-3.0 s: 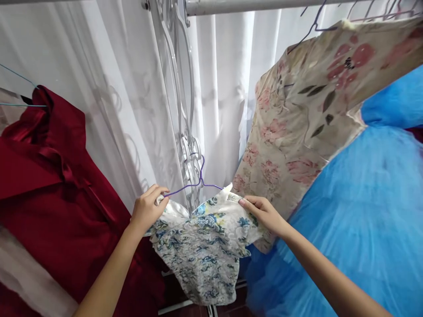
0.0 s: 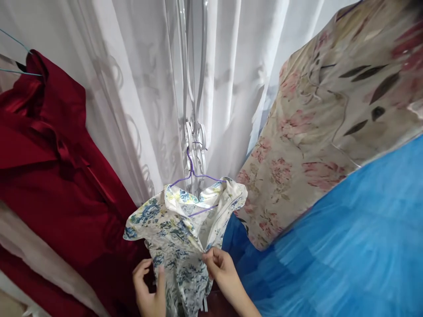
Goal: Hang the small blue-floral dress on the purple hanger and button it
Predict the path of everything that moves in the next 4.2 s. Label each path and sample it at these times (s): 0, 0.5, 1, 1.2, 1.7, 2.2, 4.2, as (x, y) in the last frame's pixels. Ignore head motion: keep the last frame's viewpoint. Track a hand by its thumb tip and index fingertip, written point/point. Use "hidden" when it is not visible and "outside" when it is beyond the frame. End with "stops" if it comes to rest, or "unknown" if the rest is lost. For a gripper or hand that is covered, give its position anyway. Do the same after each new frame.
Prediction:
small blue-floral dress: (186, 240) (196, 231) (205, 248) (209, 250) (213, 252) (197, 243) (286, 276)
left hand: (166, 266)/(155, 260) (199, 267)/(199, 277) (209, 286)/(211, 290) (217, 289)/(219, 294) (215, 286)/(216, 295) (197, 264)/(197, 267) unknown
right hand: (201, 252)/(209, 265) (209, 236)/(209, 252) (207, 273)/(213, 280) (213, 271)/(222, 281) (217, 264)/(222, 274) (198, 192)/(200, 201) (276, 221)/(282, 229)

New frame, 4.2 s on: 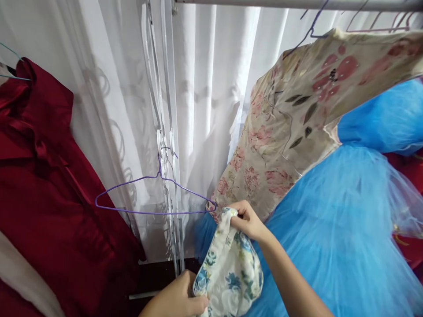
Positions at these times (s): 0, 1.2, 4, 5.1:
small blue-floral dress: (228, 269) (154, 229) (156, 248) (158, 251)
purple wire hanger: (159, 189) (148, 178) (152, 180) (152, 180)
right hand: (227, 220)/(232, 228) (181, 190)/(184, 193) (165, 260)/(170, 275) (170, 198)/(170, 207)

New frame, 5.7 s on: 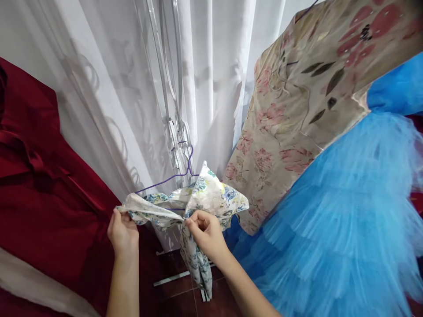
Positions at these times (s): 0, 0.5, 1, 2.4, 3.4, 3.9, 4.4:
small blue-floral dress: (192, 220) (225, 272) (249, 254) (194, 229) (197, 279) (191, 256) (187, 239)
purple wire hanger: (185, 181) (185, 181) (185, 181) (189, 176) (161, 210) (179, 194) (192, 183)
left hand: (121, 206)/(125, 208) (215, 231)/(218, 234) (230, 263)/(230, 264) (145, 186)/(146, 181) (166, 201)/(173, 207) unknown
right hand: (188, 218)/(194, 228) (221, 251)/(222, 248) (248, 207)/(246, 207) (230, 192)/(226, 196) (295, 252)/(270, 257) (265, 272)/(252, 275) (210, 252)/(208, 249)

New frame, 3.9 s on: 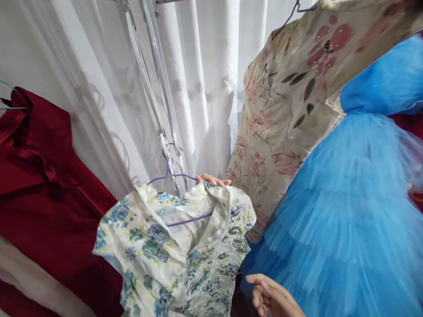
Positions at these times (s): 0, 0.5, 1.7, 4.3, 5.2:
small blue-floral dress: (184, 259) (183, 244) (193, 242) (239, 259) (191, 234)
purple wire hanger: (163, 198) (180, 188) (178, 189) (178, 189) (172, 187)
right hand: (260, 279)/(248, 283) (204, 257)/(204, 255) (187, 205)/(189, 216) (221, 186)/(223, 188) (213, 189)/(212, 194)

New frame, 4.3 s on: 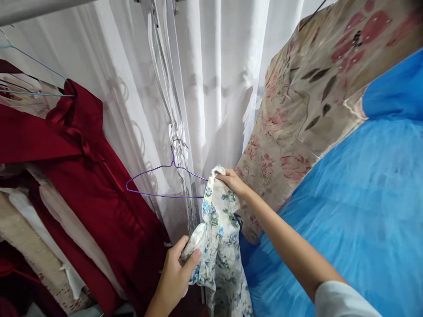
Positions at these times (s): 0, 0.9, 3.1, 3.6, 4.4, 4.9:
small blue-floral dress: (219, 242) (181, 213) (188, 233) (176, 225) (176, 234) (187, 220)
right hand: (216, 178)/(218, 181) (207, 179)/(206, 183) (233, 186)/(232, 182) (178, 238)/(184, 253) (183, 253)/(188, 266) (192, 224)/(190, 237)

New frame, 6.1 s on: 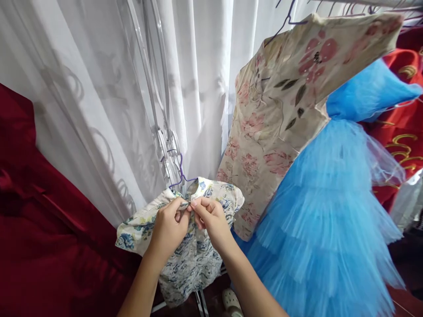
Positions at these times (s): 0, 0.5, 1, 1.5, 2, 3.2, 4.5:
small blue-floral dress: (188, 242) (192, 229) (181, 244) (191, 244) (184, 234) (229, 284) (186, 243)
purple wire hanger: (183, 181) (183, 181) (183, 181) (183, 181) (176, 192) (170, 196) (170, 196)
left hand: (189, 209)/(188, 216) (186, 200)/(190, 206) (163, 194)/(165, 200) (118, 223)/(119, 222) (107, 210)/(116, 219) (185, 310)/(178, 307) (140, 258)/(142, 260)
right hand: (192, 198)/(191, 212) (194, 199)/(197, 211) (190, 215)/(196, 228) (193, 232)/(200, 247) (187, 231)/(189, 244) (255, 254)/(259, 266) (199, 193)/(195, 196)

